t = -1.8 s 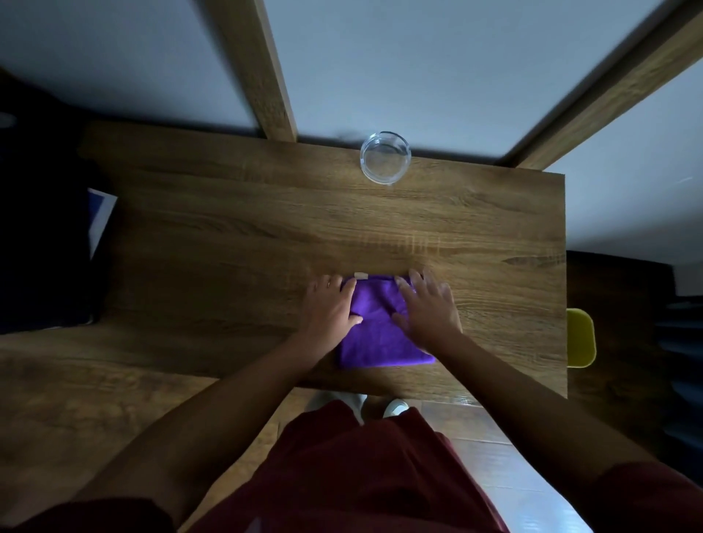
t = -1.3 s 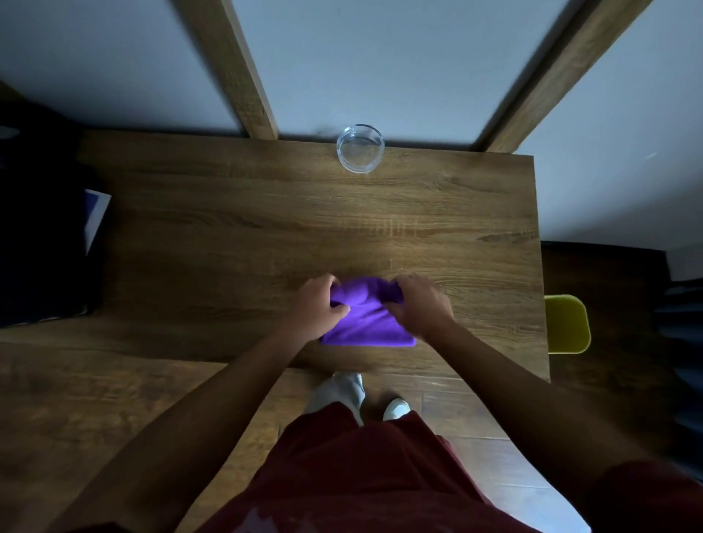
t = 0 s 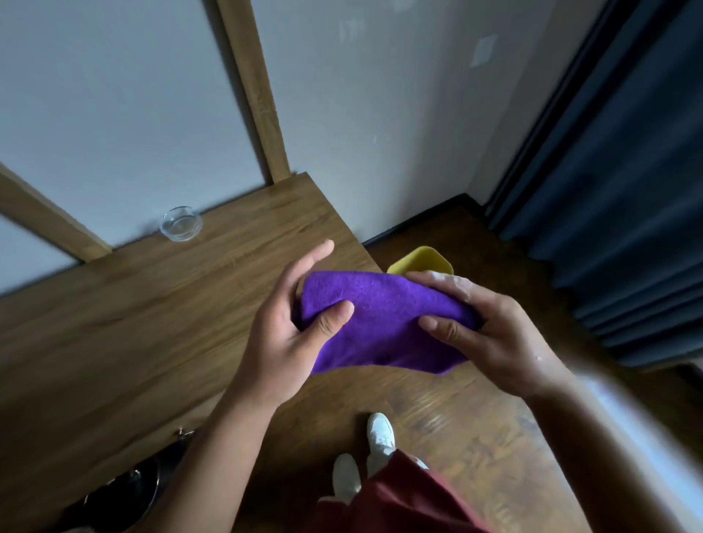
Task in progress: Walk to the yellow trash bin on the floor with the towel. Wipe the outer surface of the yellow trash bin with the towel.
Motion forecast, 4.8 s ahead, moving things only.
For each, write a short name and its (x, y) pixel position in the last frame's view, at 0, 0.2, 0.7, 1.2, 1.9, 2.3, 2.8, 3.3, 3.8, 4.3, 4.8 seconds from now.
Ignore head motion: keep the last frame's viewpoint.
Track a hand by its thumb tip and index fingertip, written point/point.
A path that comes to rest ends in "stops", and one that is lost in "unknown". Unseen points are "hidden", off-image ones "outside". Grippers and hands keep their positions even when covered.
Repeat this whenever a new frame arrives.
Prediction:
purple towel: (384, 321) (449, 352) (624, 359) (651, 304) (579, 198) (556, 209) (488, 255) (465, 282) (459, 285) (479, 275) (472, 278)
yellow trash bin: (421, 264) (421, 264) (421, 264) (421, 264) (421, 264) (421, 264) (421, 264) (421, 264) (421, 264) (421, 264) (428, 282)
left hand: (352, 304)/(336, 253) (428, 348)/(427, 295) (610, 342)/(601, 323) (665, 287)/(630, 296) (578, 179)/(562, 183) (549, 196)/(541, 188) (480, 252)/(479, 244) (460, 284)/(454, 281) (452, 283)/(449, 278) (437, 288)/(446, 274) (432, 275)/(437, 261)
right hand: (424, 323)/(412, 277) (488, 352)/(483, 324) (682, 362)/(669, 343) (681, 314)/(663, 279) (600, 200)/(595, 184) (573, 204)/(561, 194) (501, 255)/(494, 244) (471, 280)/(469, 274) (464, 286)/(462, 277) (482, 272)/(484, 270) (475, 272)/(477, 270)

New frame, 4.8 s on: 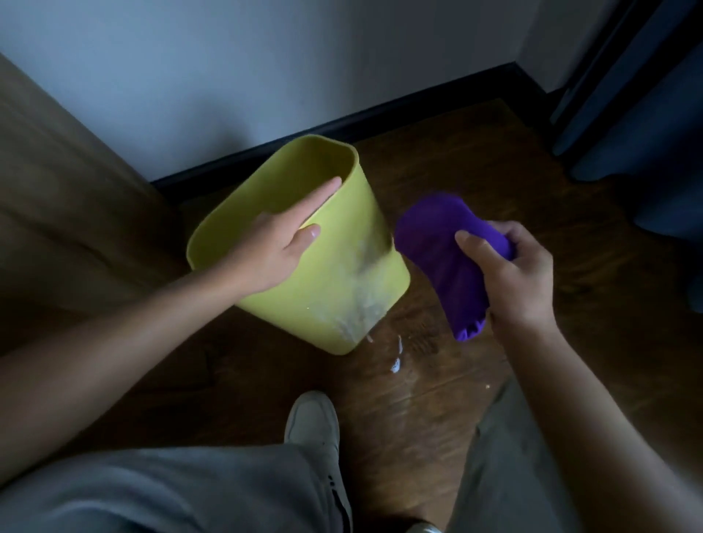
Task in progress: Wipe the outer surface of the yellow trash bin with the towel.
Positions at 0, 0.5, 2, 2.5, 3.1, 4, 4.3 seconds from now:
purple towel: (451, 257) (384, 248) (419, 292) (432, 297) (347, 245) (428, 330) (425, 339)
yellow trash bin: (308, 247) (337, 286) (343, 296) (343, 290) (350, 282) (346, 279) (339, 272)
left hand: (314, 225)/(335, 178) (321, 237)/(328, 192) (305, 246)/(307, 209) (314, 240)/(317, 203) (312, 233)/(312, 198) (305, 229)/(305, 198) (294, 220)/(292, 190)
right hand: (461, 235)/(474, 229) (371, 225)/(381, 217) (419, 247)/(425, 232) (438, 274)/(454, 262) (335, 264)/(338, 236) (447, 300)/(459, 299) (443, 305)/(452, 304)

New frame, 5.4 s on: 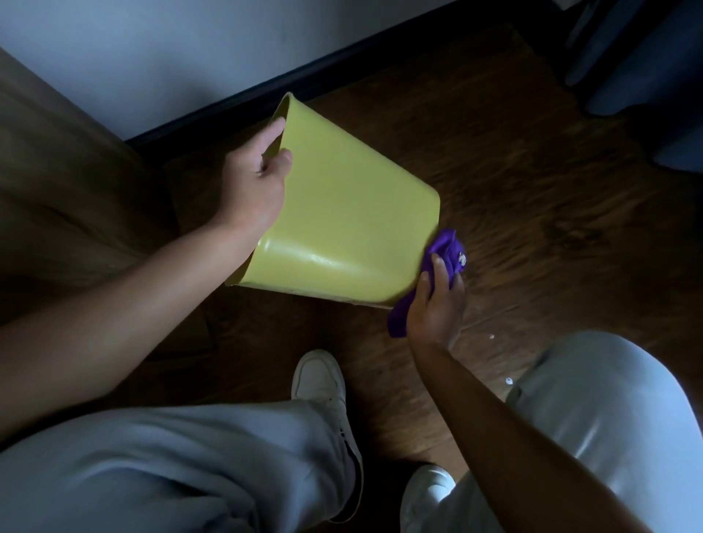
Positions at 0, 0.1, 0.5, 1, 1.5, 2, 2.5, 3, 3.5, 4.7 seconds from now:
purple towel: (428, 280) (427, 295) (380, 229) (399, 267) (422, 316) (424, 281) (422, 281) (427, 266) (454, 260) (417, 188)
yellow trash bin: (335, 214) (337, 213) (337, 206) (340, 205) (345, 209) (343, 207) (333, 213) (327, 200) (356, 224) (348, 233)
left hand: (289, 156)/(281, 127) (293, 152)/(285, 120) (306, 181)/(301, 134) (290, 180)/(284, 139) (316, 194)/(303, 132) (318, 291)/(320, 186) (303, 310)/(311, 243) (294, 238)/(294, 184) (340, 152)/(352, 100) (306, 171)/(312, 117)
right hand: (428, 275)/(437, 258) (437, 281)/(445, 267) (380, 221)/(397, 188) (376, 288)/(393, 255) (433, 295)/(456, 280) (438, 259)/(462, 241) (434, 260)/(459, 241) (426, 254)/(449, 224) (451, 245)/(465, 207) (413, 168)/(425, 123)

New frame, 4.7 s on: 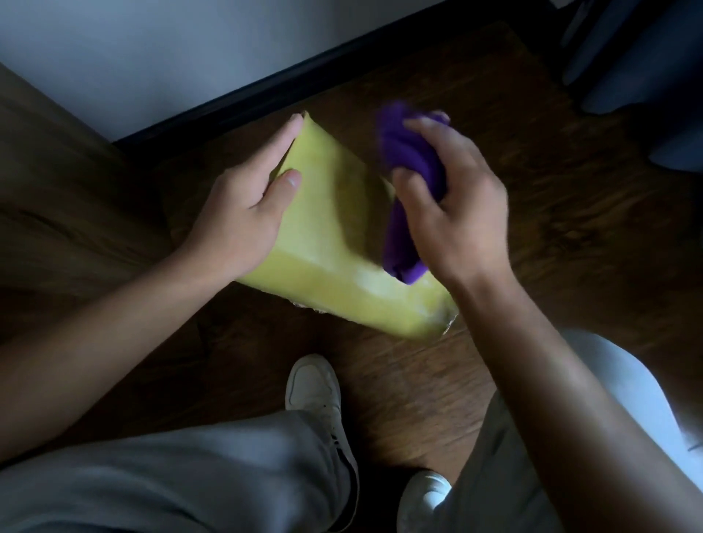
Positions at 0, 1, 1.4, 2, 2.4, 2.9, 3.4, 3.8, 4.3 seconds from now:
purple towel: (410, 192) (435, 250) (459, 243) (427, 241) (453, 283) (351, 196) (462, 259) (462, 283) (430, 309)
yellow trash bin: (339, 238) (340, 232) (349, 229) (341, 226) (337, 225) (368, 220) (361, 211) stops
left hand: (294, 175)/(300, 119) (288, 162)/(289, 113) (295, 161)/(297, 107) (282, 160)/(281, 115) (281, 143)/(282, 99) (299, 179)/(308, 130) (298, 165)/(300, 123) (290, 170)/(291, 127) (272, 167)/(265, 129)
right hand: (406, 172)/(417, 124) (449, 211)/(455, 210) (470, 200)/(485, 185) (427, 215)/(434, 203) (478, 243)/(489, 240) (328, 211)/(350, 169) (459, 246)/(469, 231) (491, 245)/(505, 243) (445, 267)/(467, 248)

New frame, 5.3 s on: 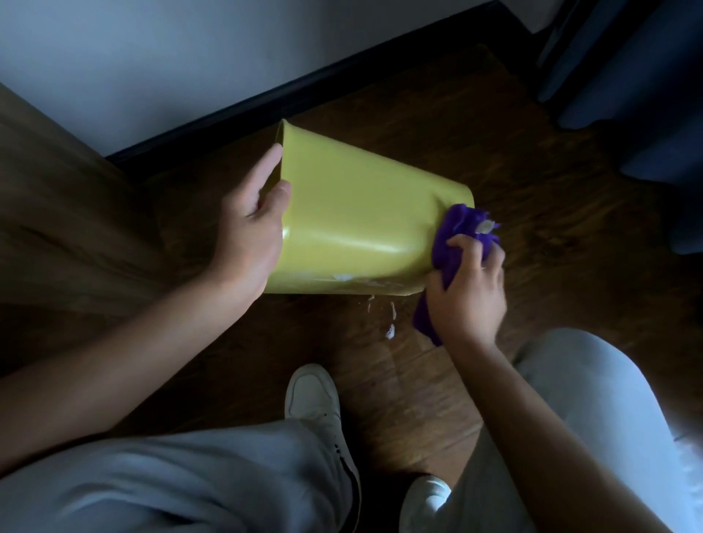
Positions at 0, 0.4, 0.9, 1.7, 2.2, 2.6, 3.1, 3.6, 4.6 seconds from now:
purple towel: (450, 267) (447, 237) (445, 261) (449, 266) (440, 266) (442, 268) (430, 262) (350, 204) (426, 311)
yellow trash bin: (358, 218) (346, 214) (341, 202) (323, 253) (325, 252) (322, 259) (324, 283) (316, 284) (330, 286)
left hand: (287, 186)/(281, 150) (296, 179)/(299, 134) (345, 275)/(352, 182) (322, 216)/(325, 160) (312, 243)/(319, 181) (307, 238)/(324, 185) (308, 242)/(331, 191) (314, 243)/(334, 196) (306, 233)/(319, 191)
right hand: (436, 276)/(454, 243) (438, 230)/(460, 195) (443, 240)/(462, 212) (453, 240)/(469, 215) (445, 237)/(462, 214) (447, 238)/(463, 216) (429, 236)/(441, 212) (337, 183)/(346, 152) (437, 270)/(443, 276)

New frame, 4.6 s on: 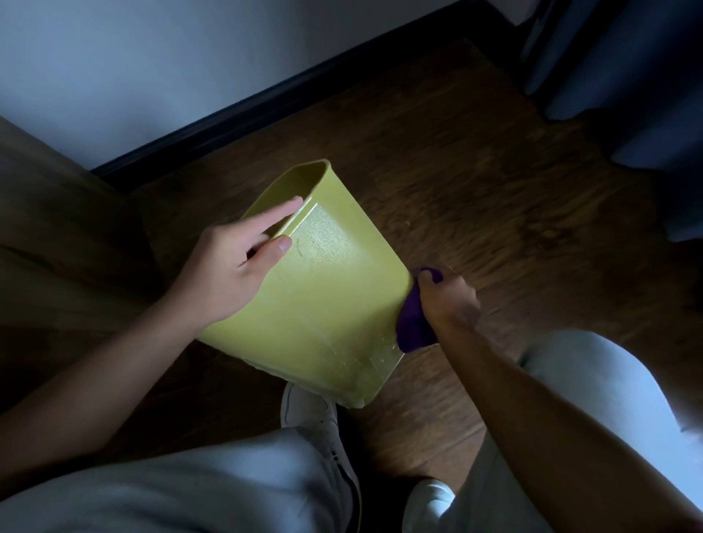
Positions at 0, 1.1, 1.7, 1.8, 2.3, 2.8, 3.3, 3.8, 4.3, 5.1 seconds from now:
purple towel: (418, 311) (405, 321) (302, 204) (305, 219) (394, 301) (380, 279) (354, 270) (386, 356) (409, 301) (443, 258)
yellow trash bin: (313, 291) (311, 287) (302, 264) (300, 261) (297, 263) (293, 264) (293, 262) (305, 264) (303, 261) (353, 229)
left hand: (285, 238)/(297, 194) (284, 230)/(294, 191) (260, 209)/(275, 177) (259, 208)/(267, 177) (264, 209)/(269, 178) (271, 208)/(279, 178) (268, 209)/(276, 170) (274, 220)/(290, 173) (284, 339)/(307, 282) (368, 220)/(401, 181)
right hand: (427, 269)/(434, 275) (426, 278)/(428, 279) (278, 185)/(305, 157) (281, 211)/(304, 175) (403, 270)/(421, 257) (392, 238)/(402, 225) (352, 250)/(366, 224) (410, 318)/(421, 310) (426, 262)/(434, 244) (448, 211)/(451, 194)

